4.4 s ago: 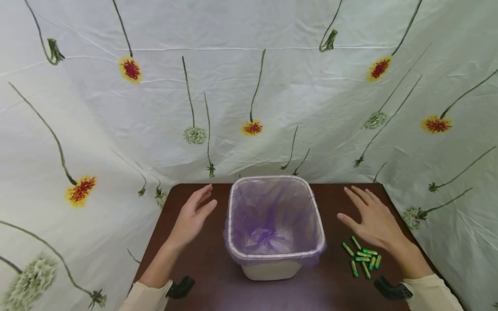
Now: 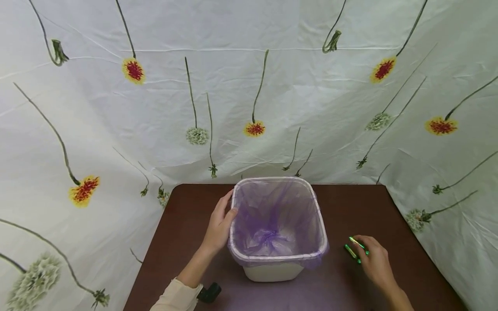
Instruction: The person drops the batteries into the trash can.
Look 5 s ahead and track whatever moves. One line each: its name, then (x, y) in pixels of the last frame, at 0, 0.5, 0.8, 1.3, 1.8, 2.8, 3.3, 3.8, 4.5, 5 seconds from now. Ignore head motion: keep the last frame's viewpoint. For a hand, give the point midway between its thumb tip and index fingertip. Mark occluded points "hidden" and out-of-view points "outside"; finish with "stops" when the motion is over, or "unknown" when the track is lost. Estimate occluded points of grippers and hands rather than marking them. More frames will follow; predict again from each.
green AA battery: (358, 244) (357, 235) (358, 227) (357, 216) (349, 200) (305, 175) (290, 177) (280, 223) hidden hidden
right hand: (343, 241) (345, 233) (344, 227) (345, 216) (336, 199) (289, 176) (275, 179) (274, 177) (280, 182) (290, 184)

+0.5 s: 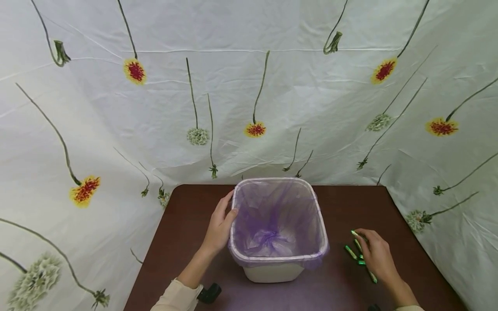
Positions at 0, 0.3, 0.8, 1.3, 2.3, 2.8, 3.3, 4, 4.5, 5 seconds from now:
green AA battery: (357, 236) (358, 228) (358, 217) (350, 201) (305, 176) (291, 178) (280, 224) hidden hidden hidden
right hand: (345, 234) (345, 228) (345, 217) (337, 199) (290, 177) (276, 180) (274, 177) (281, 182) (291, 185) (305, 188)

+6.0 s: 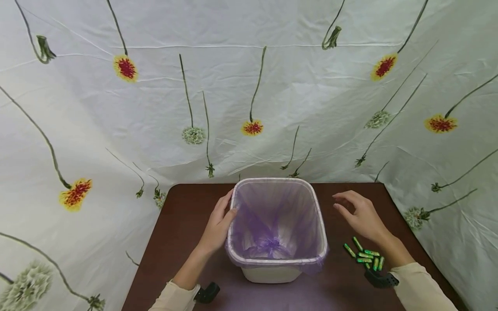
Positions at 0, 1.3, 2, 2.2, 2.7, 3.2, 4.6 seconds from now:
right hand: (324, 201) (343, 233) (354, 258) (353, 262) stops

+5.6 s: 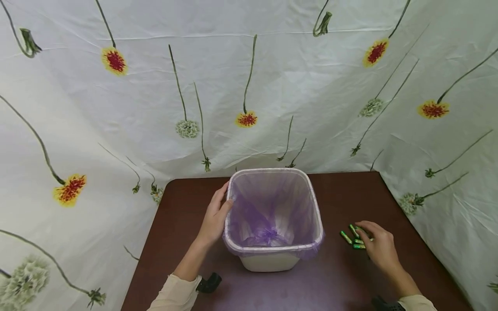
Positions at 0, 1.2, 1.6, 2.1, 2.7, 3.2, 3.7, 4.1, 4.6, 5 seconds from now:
green AA battery: (360, 231) (334, 188) (313, 179) (289, 177) (268, 224) stops
right hand: (345, 227) (321, 188) (300, 179) (272, 179) (267, 178) (281, 182) (294, 181) (307, 183) (319, 189) (329, 196)

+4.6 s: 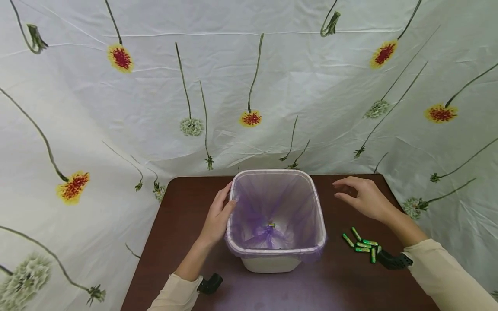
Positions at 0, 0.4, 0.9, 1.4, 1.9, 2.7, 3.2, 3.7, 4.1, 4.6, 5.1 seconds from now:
green AA battery: (379, 251) (379, 251) (379, 251) (379, 251) (379, 251) (385, 255) (387, 253) (385, 244) (380, 236) (374, 227) (367, 211)
right hand: (323, 191) (333, 198) (347, 211) (357, 227) (370, 241) (374, 254) (375, 251) (372, 242) (367, 235) (362, 227) (354, 212)

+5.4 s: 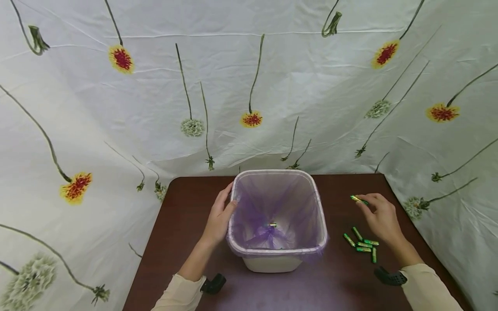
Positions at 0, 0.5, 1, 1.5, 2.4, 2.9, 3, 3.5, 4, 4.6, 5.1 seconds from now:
green AA battery: (360, 200) (347, 187) (335, 179) (312, 177) (278, 247) stops
right hand: (346, 201) (334, 187) (320, 180) (299, 178) (282, 176) (292, 178) (294, 179) (303, 181) (321, 186) (337, 200) (348, 220)

